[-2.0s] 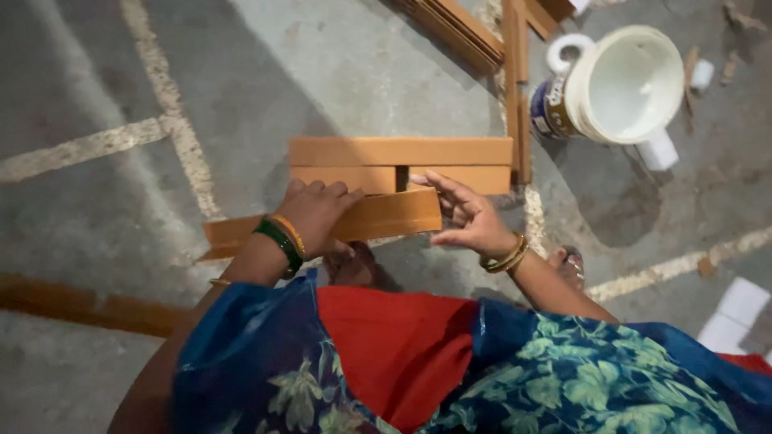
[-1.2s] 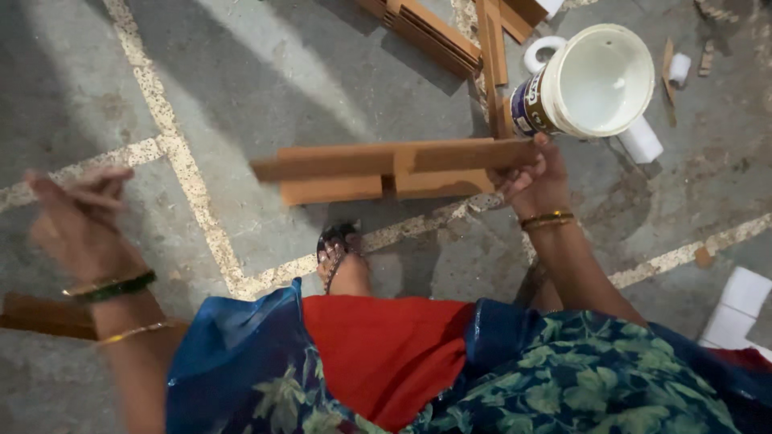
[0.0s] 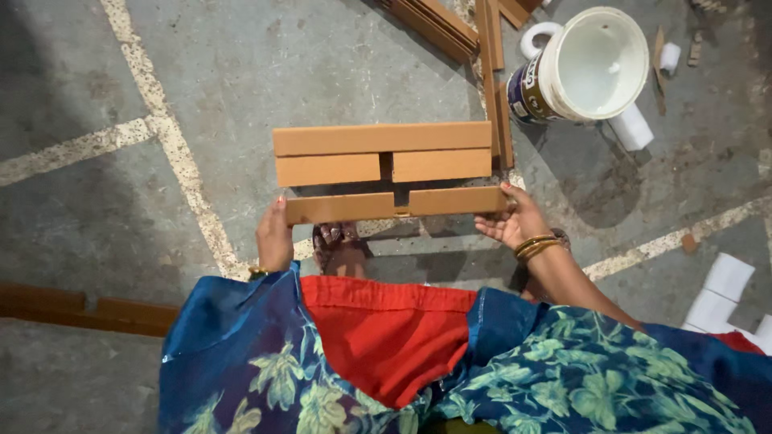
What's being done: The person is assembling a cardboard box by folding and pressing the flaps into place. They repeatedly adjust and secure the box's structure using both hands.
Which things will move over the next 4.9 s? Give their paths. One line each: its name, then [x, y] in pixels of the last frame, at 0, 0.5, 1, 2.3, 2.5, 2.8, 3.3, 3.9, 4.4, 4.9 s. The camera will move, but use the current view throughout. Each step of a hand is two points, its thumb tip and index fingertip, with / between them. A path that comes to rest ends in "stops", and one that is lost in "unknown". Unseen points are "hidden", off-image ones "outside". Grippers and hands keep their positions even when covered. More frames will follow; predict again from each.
notched cardboard angle strip: [398, 204] [389, 179] [390, 204] [449, 174] [416, 170] [370, 177] [287, 179] [387, 184] [388, 169] [385, 170]
box-shaped stack of cardboard strips: [384, 152] [384, 152] [384, 152] [384, 152] [384, 152] [384, 152] [384, 152] [384, 152] [384, 152] [390, 126]
left hand: [279, 206]/[289, 207] [277, 170]/[287, 173] [273, 207]/[284, 206] [443, 212]/[488, 88] [403, 209]/[433, 102] [346, 241]/[369, 170] [274, 260]/[227, 179] [289, 196]/[286, 188] [303, 178]/[276, 169] [295, 176]/[258, 154]
right hand: [506, 184]/[487, 198] [496, 162]/[477, 179] [498, 178]/[485, 189] [432, 220]/[462, 117] [434, 226]/[466, 100] [403, 171]/[397, 88] [376, 148]/[363, 101] [430, 207]/[415, 167] [444, 186]/[441, 146] [463, 192]/[483, 111]

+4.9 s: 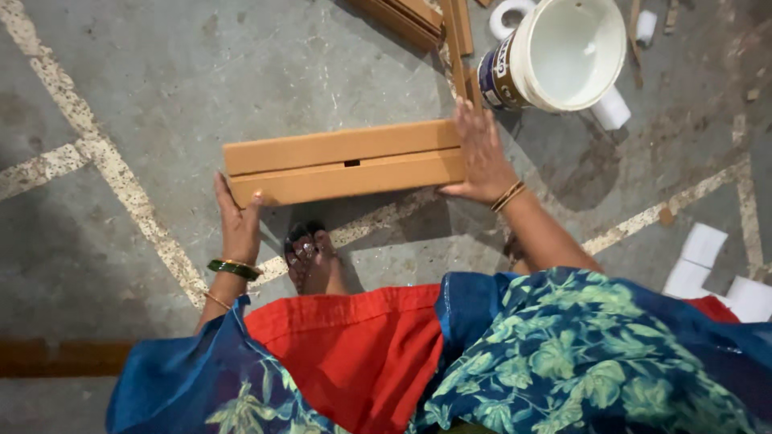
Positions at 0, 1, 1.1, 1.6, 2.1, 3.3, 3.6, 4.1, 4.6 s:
box-shaped stack of cardboard strips: [350, 154] [348, 80] [354, 86] [359, 123] [356, 141] [357, 177] [361, 170] stops
left hand: [258, 193]/[215, 170] [261, 192]/[260, 132] [264, 190]/[260, 131] [269, 192]/[255, 134] [260, 189]/[256, 139] [268, 241]/[210, 186] [234, 263]/[242, 269] [329, 270]/[322, 280] [315, 221]/[282, 144]
right hand: [441, 195]/[457, 110] [455, 180]/[444, 108] [458, 184]/[446, 105] [463, 188]/[446, 112] [460, 190]/[447, 117] [447, 203]/[457, 120] [511, 123]/[501, 118] [481, 183]/[482, 183] [450, 201]/[472, 147]

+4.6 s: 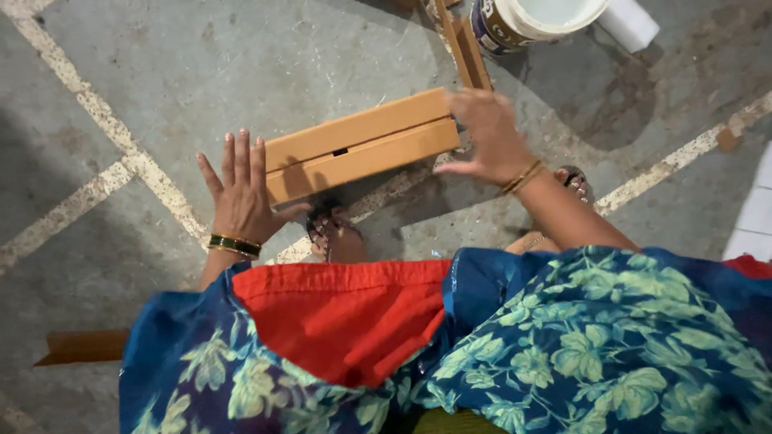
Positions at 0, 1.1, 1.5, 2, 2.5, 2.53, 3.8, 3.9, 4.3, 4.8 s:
box-shaped stack of cardboard strips: [352, 147] [337, 113] [360, 147] [359, 141] [358, 157] [357, 157] [351, 152] [355, 157] [353, 157] [350, 151]
left hand: [308, 212]/[257, 145] [290, 167]/[262, 86] [307, 201]/[299, 159] [305, 201]/[301, 157] [294, 204]/[256, 145] [274, 201]/[243, 154] [231, 158]/[249, 158] [234, 160]/[251, 161] [235, 170]/[210, 148] [316, 188]/[278, 135]
right hand: [441, 169]/[452, 107] [393, 124]/[382, 47] [433, 160]/[415, 119] [438, 167]/[415, 119] [441, 170]/[433, 90] [448, 166]/[448, 84] [467, 83]/[440, 98] [465, 87]/[444, 100] [471, 94]/[481, 65] [427, 173]/[405, 98]

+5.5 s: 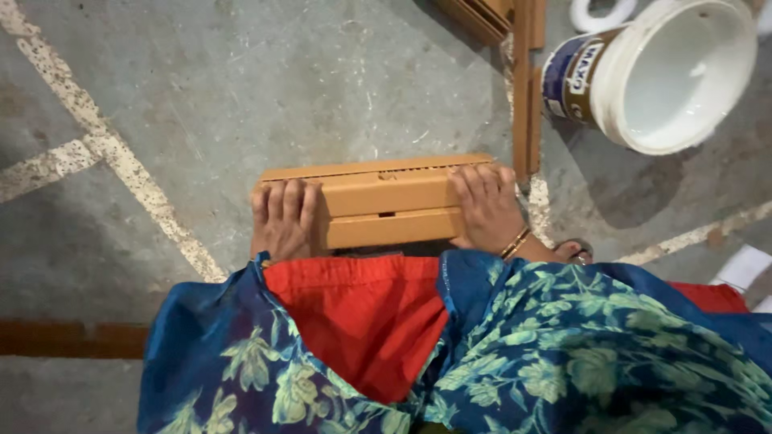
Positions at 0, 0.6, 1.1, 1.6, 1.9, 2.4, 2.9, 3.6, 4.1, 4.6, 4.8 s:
box-shaped stack of cardboard strips: [386, 203] [383, 204] [386, 174] [384, 169] [387, 174] [383, 178] [384, 162] [390, 169] [385, 173] [387, 149] [393, 167]
left hand: [328, 233]/[313, 180] [313, 224]/[310, 184] [316, 218]/[286, 145] [338, 209]/[310, 145] [329, 199]/[254, 153] [384, 226]/[340, 126] [391, 181]/[391, 125] [347, 175]/[302, 122] [296, 160]/[290, 146] [186, 166]/[186, 138] [224, 158]/[235, 137]
right hand: [451, 240]/[454, 172] [460, 243]/[460, 174] [474, 207]/[483, 133] [470, 193]/[466, 127] [459, 213]/[469, 137] [449, 231]/[478, 143] [446, 193]/[433, 119] [454, 196]/[465, 113] [449, 172]/[459, 126] [529, 121]/[523, 86] [531, 126]/[511, 107]

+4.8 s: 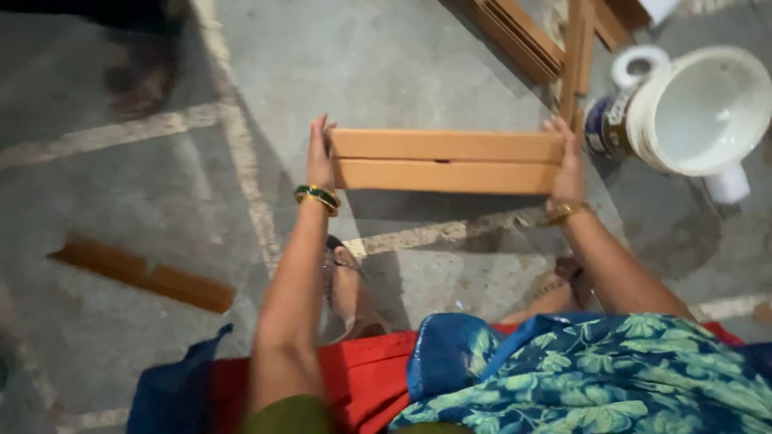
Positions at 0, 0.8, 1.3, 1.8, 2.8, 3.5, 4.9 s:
box-shaped stack of cardboard strips: [443, 160] [434, 135] [432, 143] [434, 146] [427, 141] [405, 186] [440, 159]
left hand: [306, 131]/[316, 122] [328, 102]/[332, 106] [383, 181]/[386, 102] [377, 170]/[391, 112] [451, 163]/[461, 109] [477, 170]/[474, 149] [399, 150]/[389, 140]
right hand: [570, 136]/[553, 123] [551, 125]/[549, 110] [489, 183]/[499, 108] [500, 189]/[502, 116] [463, 181]/[470, 111] [480, 158]/[486, 154] [504, 150]/[512, 140]

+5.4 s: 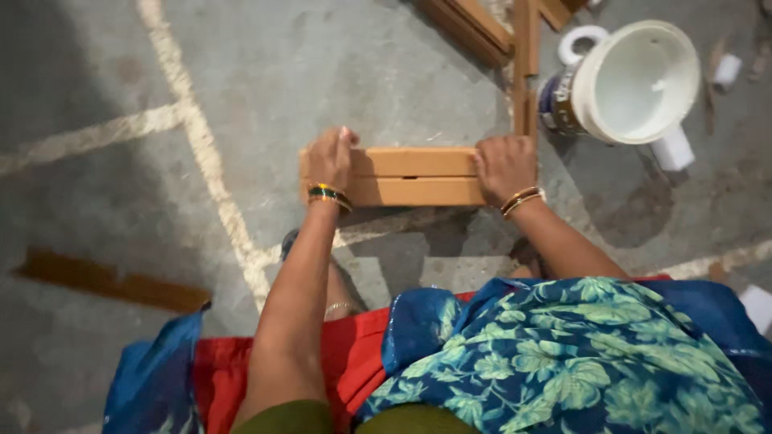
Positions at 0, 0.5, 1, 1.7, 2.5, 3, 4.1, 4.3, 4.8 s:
box-shaped stack of cardboard strips: [410, 176] [417, 157] [415, 164] [418, 163] [420, 160] [431, 156] [426, 156] stops
left hand: [341, 124]/[345, 131] [333, 138]/[330, 139] [335, 137]/[330, 139] [335, 133]/[330, 137] [335, 128]/[331, 131] [350, 125]/[344, 126] [467, 144]/[460, 105] [342, 128]/[328, 102] [485, 149]/[477, 99]
right hand: [474, 150]/[481, 142] [426, 156]/[434, 133] [404, 168]/[405, 126] [347, 193]/[354, 136] [370, 208]/[357, 167] [480, 199]/[482, 131] [468, 191]/[469, 126] [472, 198]/[468, 131] [466, 191]/[462, 128]

